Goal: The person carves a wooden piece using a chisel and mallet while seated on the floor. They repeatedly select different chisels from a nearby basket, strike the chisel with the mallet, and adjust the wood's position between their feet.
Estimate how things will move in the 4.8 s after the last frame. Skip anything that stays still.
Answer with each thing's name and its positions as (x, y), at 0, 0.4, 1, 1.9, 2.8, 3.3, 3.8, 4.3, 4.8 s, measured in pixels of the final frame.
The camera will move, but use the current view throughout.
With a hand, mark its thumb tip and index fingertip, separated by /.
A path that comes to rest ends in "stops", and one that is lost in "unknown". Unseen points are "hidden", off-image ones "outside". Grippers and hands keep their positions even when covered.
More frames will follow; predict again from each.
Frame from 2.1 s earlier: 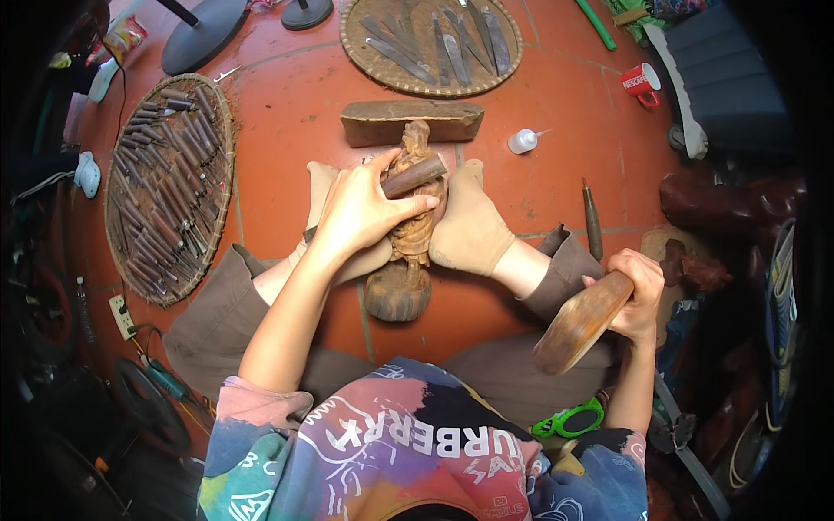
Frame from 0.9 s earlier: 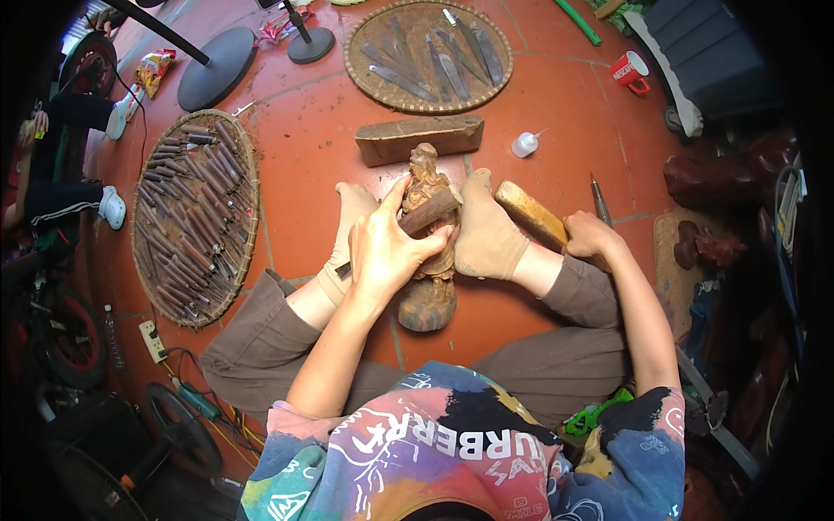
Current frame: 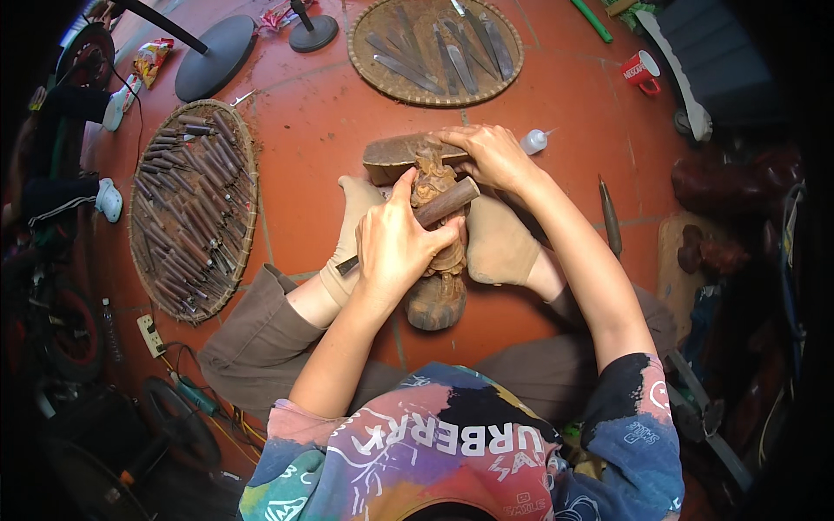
long wooden mallet: hidden hidden (545, 218) (610, 189) (594, 209) (592, 223) (584, 211) (584, 208) (599, 218)
wooden support block: (417, 155) (409, 141) (421, 153) stops
thick-handled flat chisel: (425, 216) (419, 213) (420, 233) (373, 240) (271, 223) (303, 210) (252, 223) (254, 223) (248, 222)
left hand: (455, 225)/(407, 175) (451, 219)/(400, 176) (453, 236)/(404, 184) (385, 245)/(380, 235) (248, 212)/(273, 201) (283, 196)/(311, 194) (230, 219)/(256, 203) (234, 217)/(257, 205) (219, 217)/(240, 196)
right hand: (464, 164)/(436, 134) (454, 154)/(433, 121) (498, 171)/(484, 127) (585, 201)/(599, 180) (561, 215)/(576, 200) (558, 224)/(575, 212) (568, 221)/(584, 210) (570, 218)/(587, 205) (564, 213)/(577, 203)

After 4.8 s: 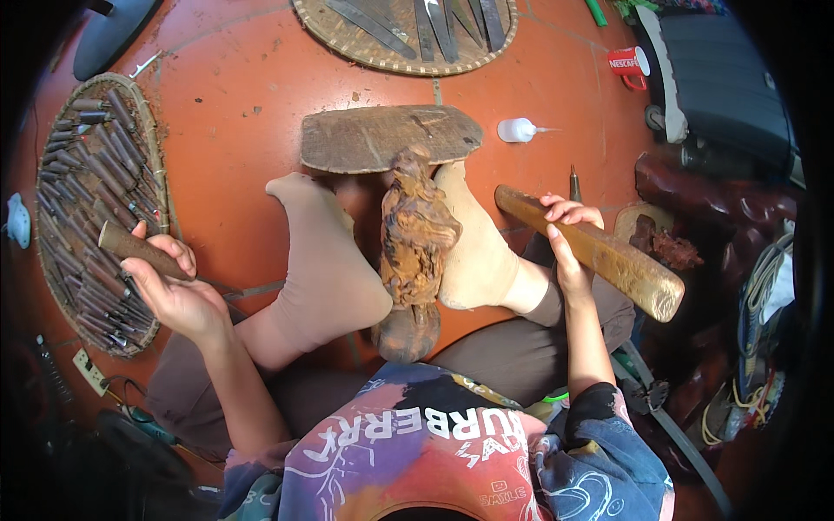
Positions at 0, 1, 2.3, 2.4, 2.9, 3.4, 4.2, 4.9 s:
long wooden mallet: (593, 247) (591, 238) (592, 229) (593, 230) (595, 230) (589, 231) (594, 237) (587, 216)
carved wooden statue: (416, 254) (416, 254) (416, 254) (416, 254) (416, 254) (416, 254) (416, 254) (409, 270)
dark-handled narrow chisel: hidden hidden hidden hidden hidden (101, 314) (54, 331) (376, 178)
left hand: (122, 265)/(143, 221) (55, 297)/(72, 277) (75, 298)/(80, 296) (77, 301)/(81, 300) (85, 312)/(87, 309) (92, 304)/(94, 303) (44, 294)/(50, 292) (431, 225)/(383, 169)
right hand: (549, 227)/(567, 220) (556, 211)/(571, 200) (559, 208)/(574, 198) (560, 208)/(574, 198) (563, 209)/(576, 198) (558, 211)/(570, 201) (547, 215)/(567, 206) (535, 210)/(548, 198)

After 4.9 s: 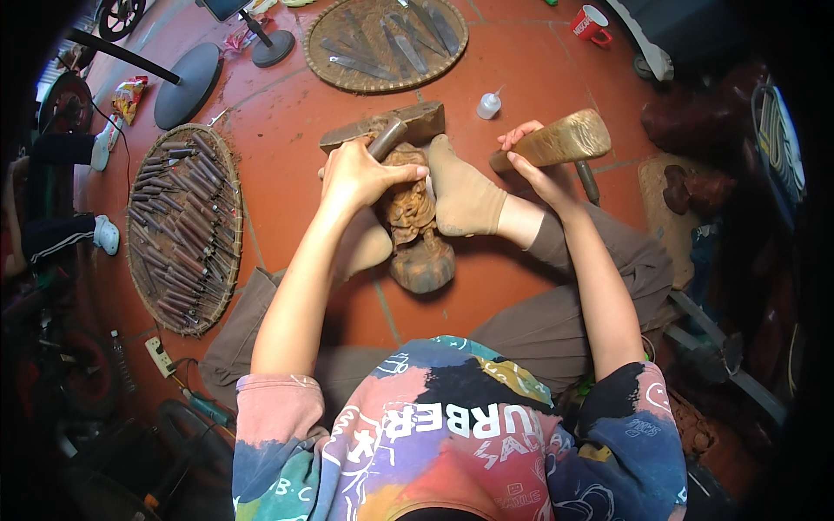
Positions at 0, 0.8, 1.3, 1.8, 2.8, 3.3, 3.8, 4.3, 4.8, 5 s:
long wooden mallet: (554, 143) (572, 263) (560, 254) (526, 263) (509, 264) (510, 262) (510, 258) (535, 270) (542, 273) (528, 265)
carved wooden statue: (412, 215) (395, 149) stops
dark-handled narrow chisel: (375, 151) (404, 219) (435, 208) (374, 241) (394, 206) (394, 195) (395, 188) (402, 193) (408, 190) (408, 188)
left hand: (417, 175)/(384, 149) (447, 242)/(448, 201) (502, 270)/(473, 233) (436, 289)/(433, 241) (414, 262)/(400, 244) (414, 245)/(407, 234) (419, 239)/(410, 228) (424, 217)/(409, 214) (433, 221)/(417, 212) (433, 213)/(418, 210)
right hand: (510, 154)/(514, 140) (547, 241)/(572, 202) (530, 236)/(560, 213) (517, 242)/(538, 225) (534, 247)/(532, 219) (534, 244)/(530, 216) (531, 236)/(528, 215) (566, 220)/(565, 221) (554, 218)/(554, 216) (553, 215)/(556, 212)

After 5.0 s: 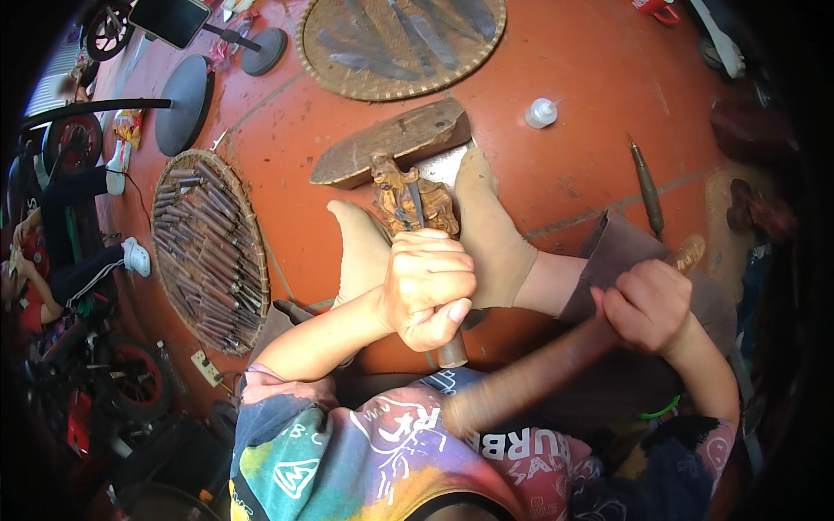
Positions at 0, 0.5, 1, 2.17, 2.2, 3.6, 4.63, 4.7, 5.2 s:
long wooden mallet: (567, 358) (589, 362) (577, 364) (564, 339) (563, 328) (557, 283) (564, 282) (564, 282) (566, 274)
dark-handled narrow chisel: (433, 271) (431, 263) (422, 256) (415, 262) (409, 259) (220, 325) (221, 324) hidden hidden
left hand: (462, 311)/(446, 295) (462, 311)/(447, 293) (456, 302)/(441, 287) (475, 342)/(437, 307) (485, 338)/(442, 302) (211, 316)/(212, 315) (206, 322)/(207, 319) (206, 306)/(208, 304) (229, 275)/(232, 277)
right hand: (609, 292)/(612, 299) (610, 281)/(618, 292) (603, 281)/(609, 285) (585, 280)/(582, 278) (582, 274)/(583, 274) (571, 262)/(568, 246) (578, 263)/(575, 243) (578, 264)/(576, 244) (580, 258)/(577, 241)

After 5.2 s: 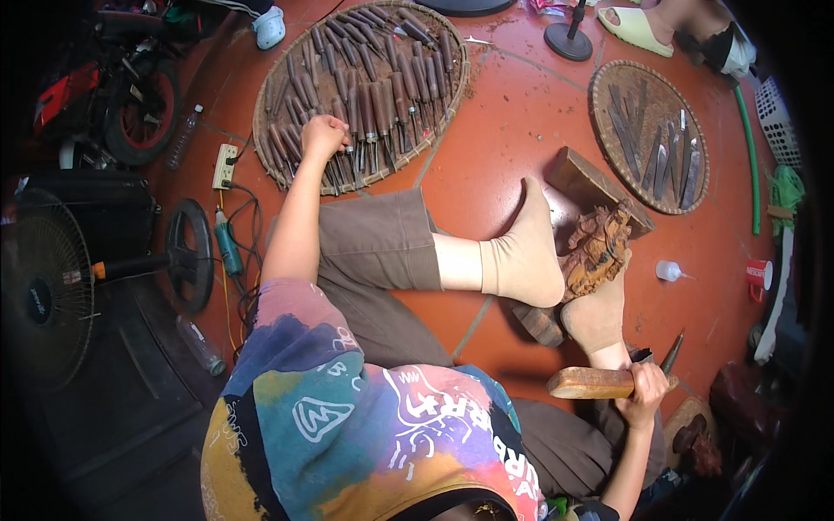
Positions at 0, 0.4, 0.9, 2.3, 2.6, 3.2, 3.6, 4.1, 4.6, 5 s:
long wooden mallet: (606, 383) (604, 382) (591, 385) (594, 394) (594, 394) (615, 402) (616, 398) (634, 410) (620, 391) (591, 397)
wood-handled gouge chisel: hidden (334, 139) (323, 113) (593, 285) (596, 282) (599, 280) (608, 275) (623, 269) (632, 256) (592, 293)
left hand: (346, 125)/(343, 130) (344, 132)/(338, 142) (345, 123)/(341, 130) (600, 345)/(593, 321) (602, 343)/(594, 319) (598, 331)/(591, 308) (610, 321)/(593, 299) (634, 297)/(600, 284) (645, 287)/(610, 268) (588, 366)/(591, 332)
right hand: (622, 380)/(633, 369) (619, 376)/(630, 367) (613, 382)/(622, 373) (616, 390)/(622, 375) (616, 391)/(622, 375) (639, 376)/(641, 376) (643, 377)/(646, 382) (652, 386)/(666, 380) (644, 385)/(649, 383) (608, 386)/(611, 383)

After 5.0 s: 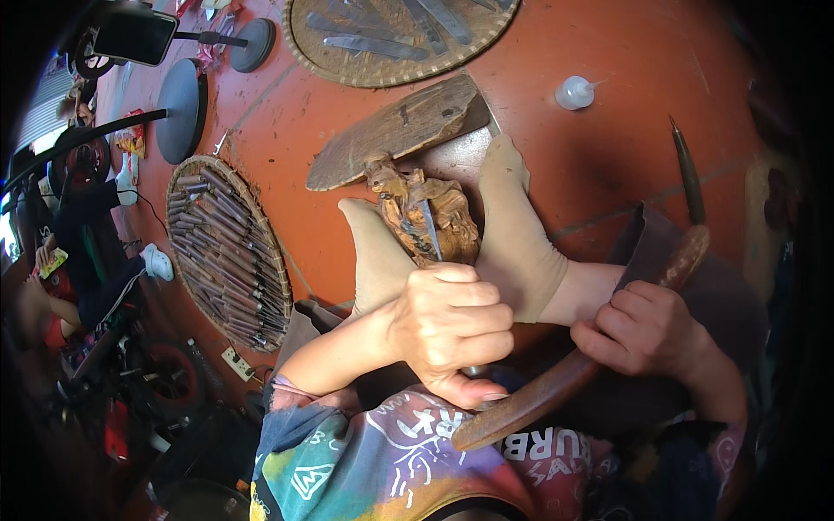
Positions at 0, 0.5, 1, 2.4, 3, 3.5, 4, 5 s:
long wooden mallet: (573, 369) (569, 346) (588, 317) (636, 338) (626, 313) (624, 316) (628, 319) (651, 296)
wood-handled gouge chisel: (450, 297) (220, 279) (251, 277) hidden hidden hidden hidden hidden
wood-handled wide gouge: hidden hidden hidden (493, 296) (474, 265) (474, 261) (477, 265) (481, 250)
left hand: (499, 386)/(482, 342) (204, 266)/(221, 253) (236, 269)/(246, 277) (547, 377)/(529, 338) (533, 344)/(496, 308) (537, 339)/(491, 311) (544, 325)/(496, 303) (544, 268)/(499, 268)
right hand: (598, 329)/(594, 330) (592, 315)/(596, 314) (606, 296)/(605, 290) (642, 257)/(654, 268) (632, 251)/(636, 247) (632, 248)/(634, 249) (658, 229)/(670, 244) (637, 220)/(654, 230)

